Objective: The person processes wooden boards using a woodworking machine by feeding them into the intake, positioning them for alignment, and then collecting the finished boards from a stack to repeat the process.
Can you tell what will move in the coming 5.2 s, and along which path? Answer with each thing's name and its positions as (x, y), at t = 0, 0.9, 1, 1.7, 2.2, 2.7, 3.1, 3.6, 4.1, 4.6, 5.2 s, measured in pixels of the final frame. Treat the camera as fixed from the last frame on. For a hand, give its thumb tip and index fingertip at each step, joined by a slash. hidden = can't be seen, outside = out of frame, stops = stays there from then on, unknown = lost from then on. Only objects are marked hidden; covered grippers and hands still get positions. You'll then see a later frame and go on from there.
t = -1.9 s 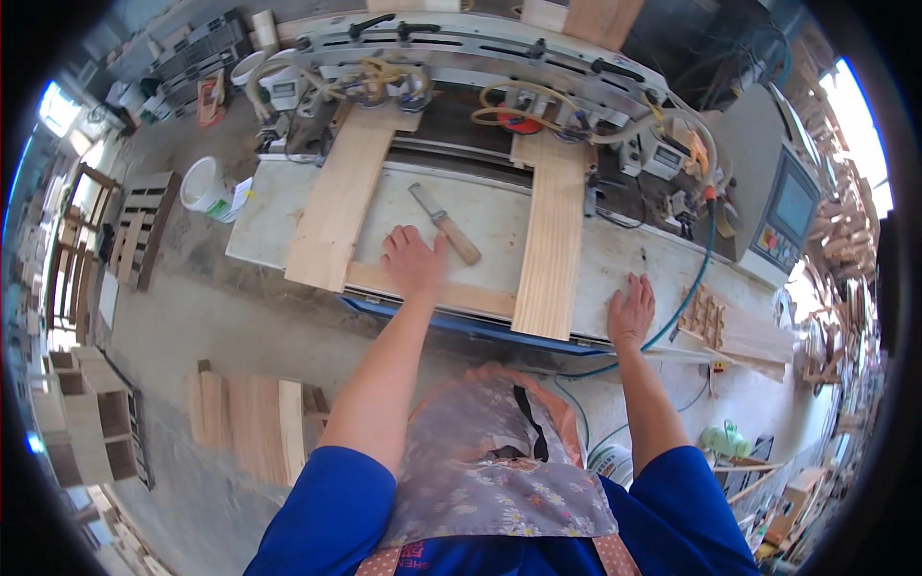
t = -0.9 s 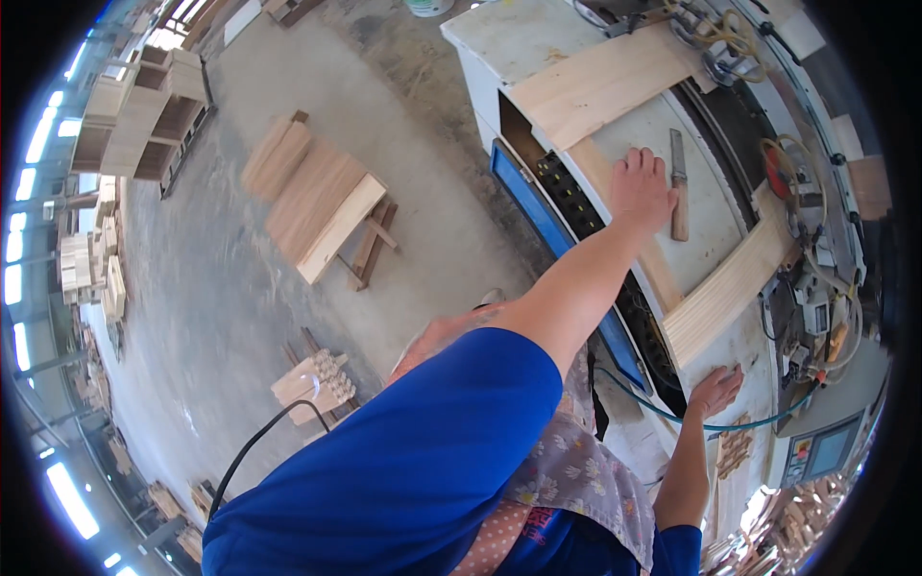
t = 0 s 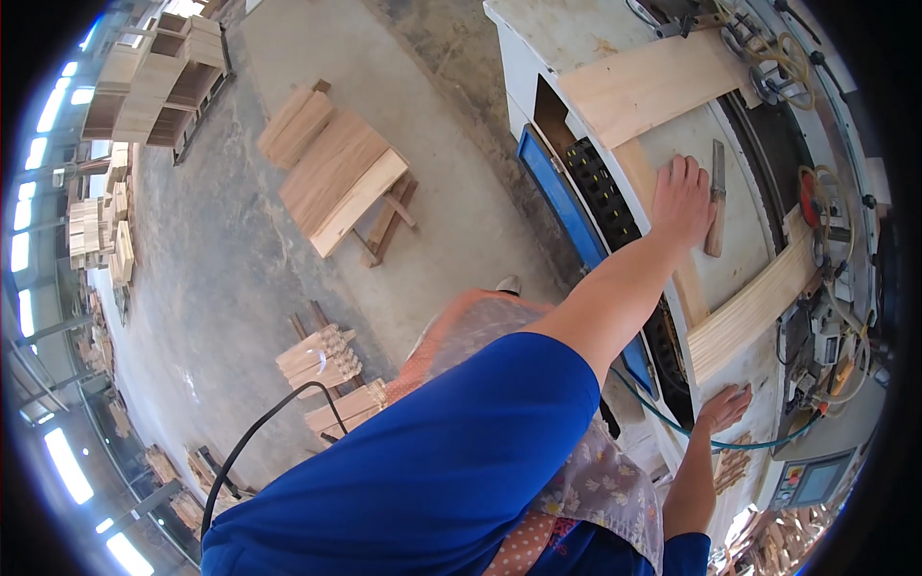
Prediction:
left hand: (711, 205)/(696, 175) (706, 204)/(691, 175) (708, 207)/(691, 177) (709, 205)/(695, 177) (708, 205)/(694, 177) (697, 196)/(680, 168) (698, 204)/(686, 177) (694, 199)/(682, 173) stops

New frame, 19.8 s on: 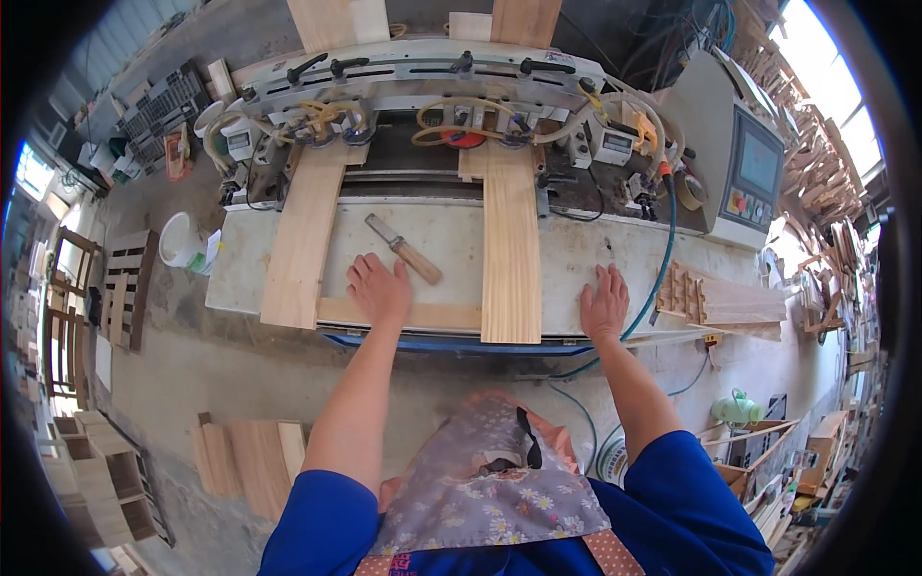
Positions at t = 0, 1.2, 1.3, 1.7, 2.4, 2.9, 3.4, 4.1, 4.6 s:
left hand: (398, 263)/(376, 262) (391, 268)/(372, 266) (391, 268)/(372, 265) (389, 268)/(371, 266) (389, 270)/(369, 267) (390, 269)/(371, 266) (385, 267)/(366, 266) (350, 273)/(348, 255) (362, 272)/(356, 267)

